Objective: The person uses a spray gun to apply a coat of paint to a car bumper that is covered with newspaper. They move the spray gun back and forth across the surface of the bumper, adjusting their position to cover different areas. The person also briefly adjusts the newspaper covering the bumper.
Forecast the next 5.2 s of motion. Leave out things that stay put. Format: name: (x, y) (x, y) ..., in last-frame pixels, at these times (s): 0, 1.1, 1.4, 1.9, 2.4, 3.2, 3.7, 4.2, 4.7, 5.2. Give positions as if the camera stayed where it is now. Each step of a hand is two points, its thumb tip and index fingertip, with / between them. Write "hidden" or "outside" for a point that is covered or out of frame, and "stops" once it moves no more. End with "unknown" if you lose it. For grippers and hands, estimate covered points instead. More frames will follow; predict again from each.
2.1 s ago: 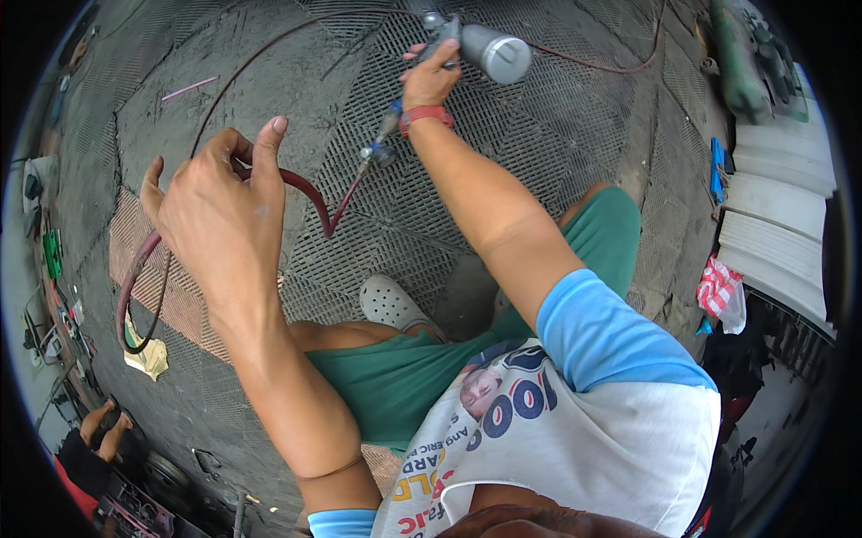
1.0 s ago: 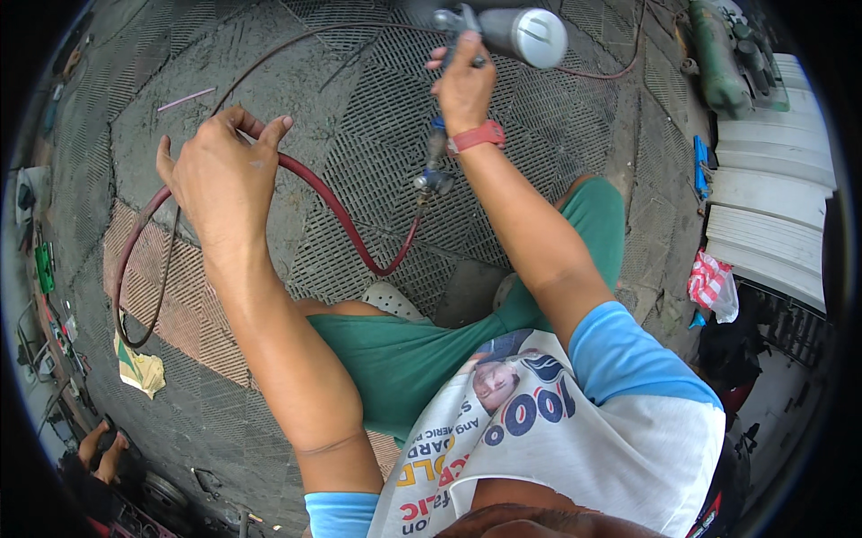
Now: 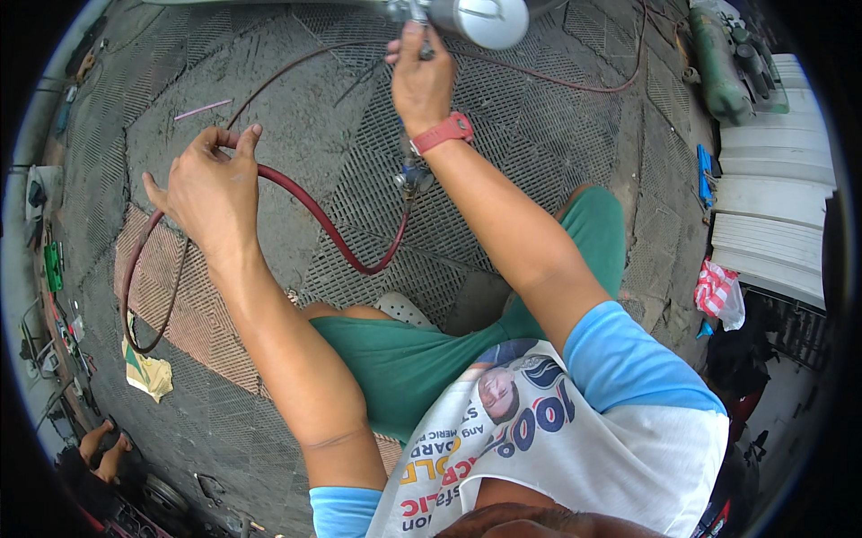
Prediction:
silver spray gun with paint cup: (423, 13) (386, 5) (538, 26) (558, 50) (501, 12) (484, 38) (481, 21) outside outside outside
red air hose: (240, 161) (263, 150) (295, 141) (273, 140) (196, 177) (272, 164) (265, 164) (304, 124) (504, 148) (592, 175)
round white paint cup lid: (492, 16) (461, 2) (615, 72) (614, 93) (594, 20) (534, 90) (560, 64) (727, 13) hidden hidden
left hand: (253, 132)/(232, 150) (289, 120)/(261, 134) (327, 114)/(296, 123) (297, 109)/(266, 118) (183, 122)/(179, 148) (293, 148)/(267, 143) (286, 130)/(258, 140) (332, 72)/(304, 99) (539, 131)/(496, 146) (622, 194)/(584, 180)
right hand: (406, 25)/(411, 14) (362, 17)/outside (533, 38)/(497, 38) (546, 54)/(524, 48) outside (466, 49)/(487, 27) (484, 39)/(448, 34) outside unknown

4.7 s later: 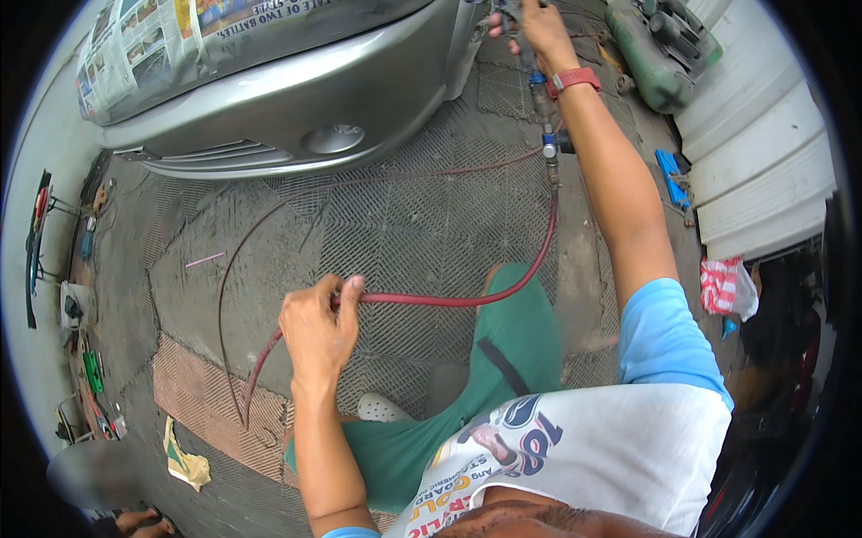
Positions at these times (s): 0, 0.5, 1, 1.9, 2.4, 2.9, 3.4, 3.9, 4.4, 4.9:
silver spray gun with paint cup: (516, 16) outside (489, 28) (542, 33) (485, 85) (473, 93) (521, 73) (453, 118) (475, 111) (497, 122)
red air hose: (339, 299) (385, 305) (385, 302) (376, 302) (378, 301) (393, 311) (379, 309) (384, 314) (406, 321) (392, 319)
round white paint cup lid: outside outside outside (596, 10) (555, 62) (539, 66) (581, 36) (529, 100) (535, 85) (558, 76)
left hand: (359, 279)/(340, 296) (419, 308)/(388, 308) (420, 302)/(398, 302) (401, 303)/(383, 306) (404, 302)/(383, 303) (420, 309)/(400, 307) (402, 310)/(384, 311) (407, 312)/(390, 314) (428, 323)/(409, 317) (412, 324)/(392, 319)
right hand: outside/(488, 6) outside (502, 27)/(475, 43) (548, 3)/(532, 21) (490, 88)/(465, 97) (480, 93)/(458, 104) (530, 30)/(518, 51) (458, 132)/(439, 129) (481, 101)/(464, 121) (507, 71)/(493, 87)

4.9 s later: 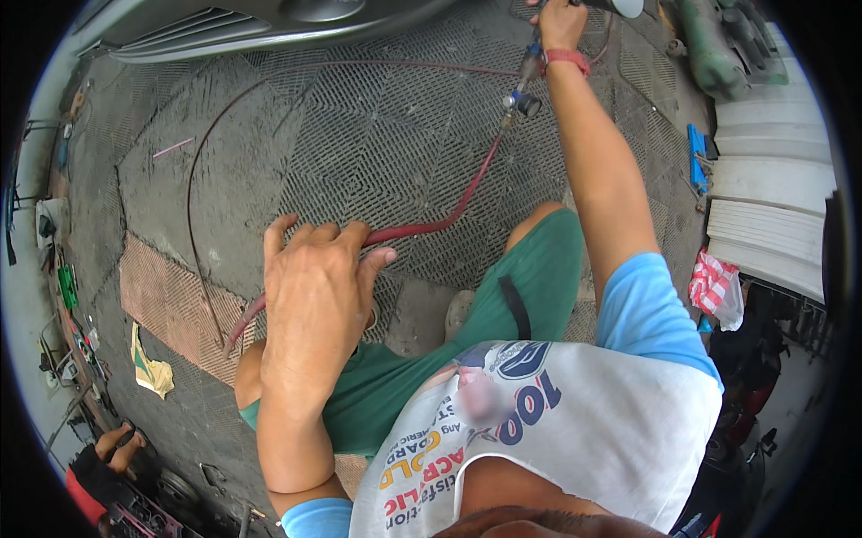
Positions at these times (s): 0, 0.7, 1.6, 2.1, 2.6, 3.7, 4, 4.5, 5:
silver spray gun with paint cup: (539, 27) (474, 35) (470, 39) (488, 47) (505, 67) (478, 65) (484, 51) (568, 3) outside
red air hose: (360, 239) (396, 262) (395, 265) (406, 271) (380, 260) (361, 254) (378, 299) (434, 166) (496, 196)
round white paint cup lid: (628, 5) (559, 22) (547, 36) (557, 28) (587, 32) (541, 47) (529, 52) (613, 19) outside
left hand: (386, 250)/(361, 238) (422, 266)/(398, 258) (417, 275)/(394, 263) (426, 285)/(408, 268) (397, 274)/(378, 252) (382, 275)/(363, 239) (377, 311)/(381, 279) (432, 172)/(440, 149) (500, 201)/(491, 191)
right hand: outside (479, 32)/(456, 45) (472, 44)/(452, 58) (500, 20)/(480, 43) (536, 10)/(518, 26) (529, 11)/(505, 17) (491, 51)/(462, 61) (570, 3)/(550, 7) outside

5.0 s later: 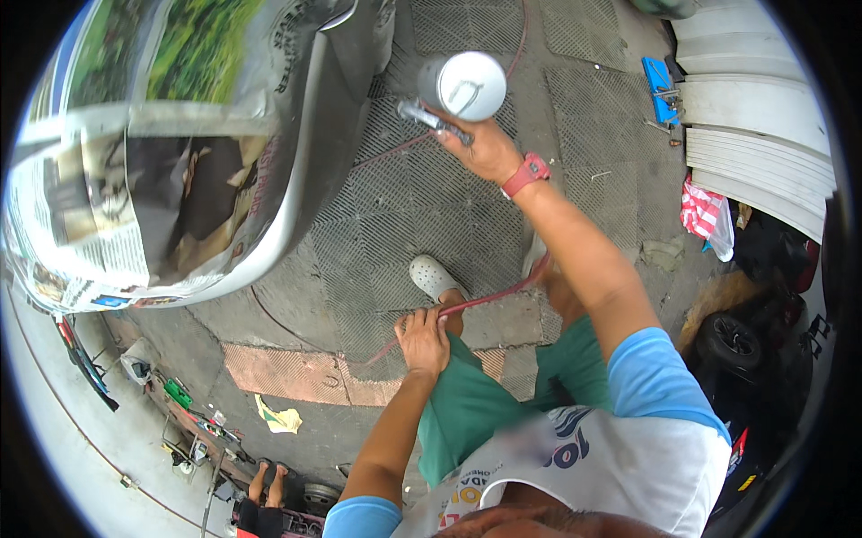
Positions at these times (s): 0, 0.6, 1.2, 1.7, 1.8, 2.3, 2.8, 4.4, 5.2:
silver spray gun with paint cup: (434, 112) outside outside outside (412, 22) (400, 67) outside outside (490, 509)
red air hose: (439, 312) (517, 302) (569, 304) (582, 326) (582, 330) (571, 324) (586, 295) (591, 339) outside
round white paint cup lid: (471, 86) outside outside outside outside (405, 41) hidden outside (489, 505)
left hand: (441, 318)/(437, 307) (525, 299)/(510, 299) (578, 297)/(564, 296) (588, 324)/(575, 322) (588, 328)/(576, 327) (576, 320)/(565, 318) (594, 290)/(578, 288) (602, 333)/(588, 330) outside
right hand: (437, 135)/(427, 109) outside outside outside/(420, 16) (417, 14)/(418, 47) (398, 65)/(409, 89) outside outside (475, 524)/(453, 509)

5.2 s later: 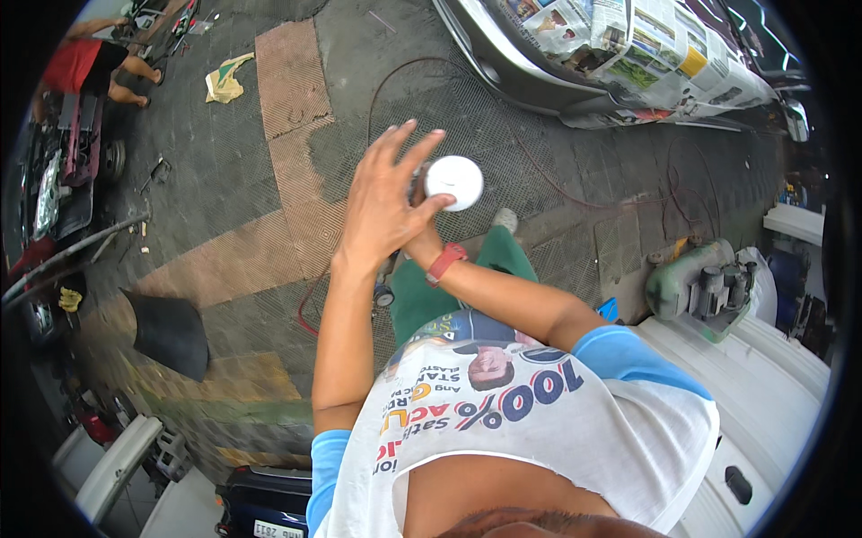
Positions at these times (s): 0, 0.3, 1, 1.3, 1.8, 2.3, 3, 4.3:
silver spray gun with paint cup: (426, 196) (373, 203) (311, 86) (272, 103) (189, 82) outside outside outside
red air hose: (303, 320) (339, 338) (266, 246) hidden hidden hidden hidden outside
round white paint cup lid: (454, 183) (382, 171) (296, 14) (297, 9) outside outside outside outside
left hand: (440, 194)/(426, 138) (409, 182)/(405, 152) outside/(333, 4) (322, 2)/outside outside (194, 24)/(205, 30) outside outside
right hand: (389, 196)/(405, 169) (325, 221)/(325, 197) (276, 98)/(291, 97) (239, 78)/(245, 63) (187, 51)/(199, 38) outside outside outside

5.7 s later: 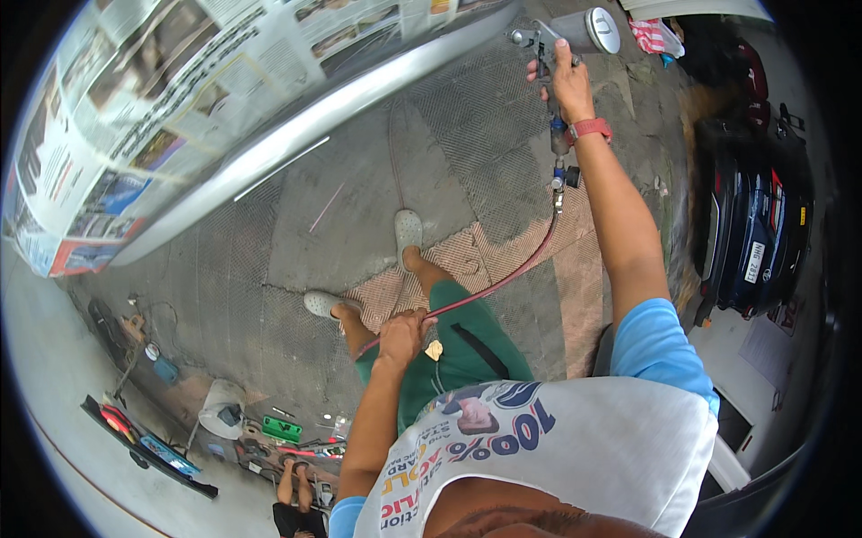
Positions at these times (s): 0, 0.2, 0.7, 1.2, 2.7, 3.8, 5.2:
silver spray gun with paint cup: (548, 43) (582, 27) (559, 35) (273, 168) (378, 113) (514, 93) (202, 264)
red air hose: (420, 319) (428, 295) (397, 300) (304, 379) (328, 374) (313, 333) (265, 397)
round white paint cup lid: (603, 31) (631, 24) (608, 27) (295, 125) (434, 72) (566, 94) (217, 256)
left hand: (434, 320)/(421, 317) (441, 295)/(429, 295) (409, 302)/(398, 300) (310, 382)/(303, 377) (341, 377)/(328, 369) (321, 335)/(312, 335) (267, 397)/(264, 398)
right hand: (560, 40)/(534, 58) (593, 22)/(567, 35) (559, 28)/(546, 50) (260, 169)/(281, 180) (377, 116)/(377, 138) (512, 95)/(498, 104) (202, 276)/(199, 256)

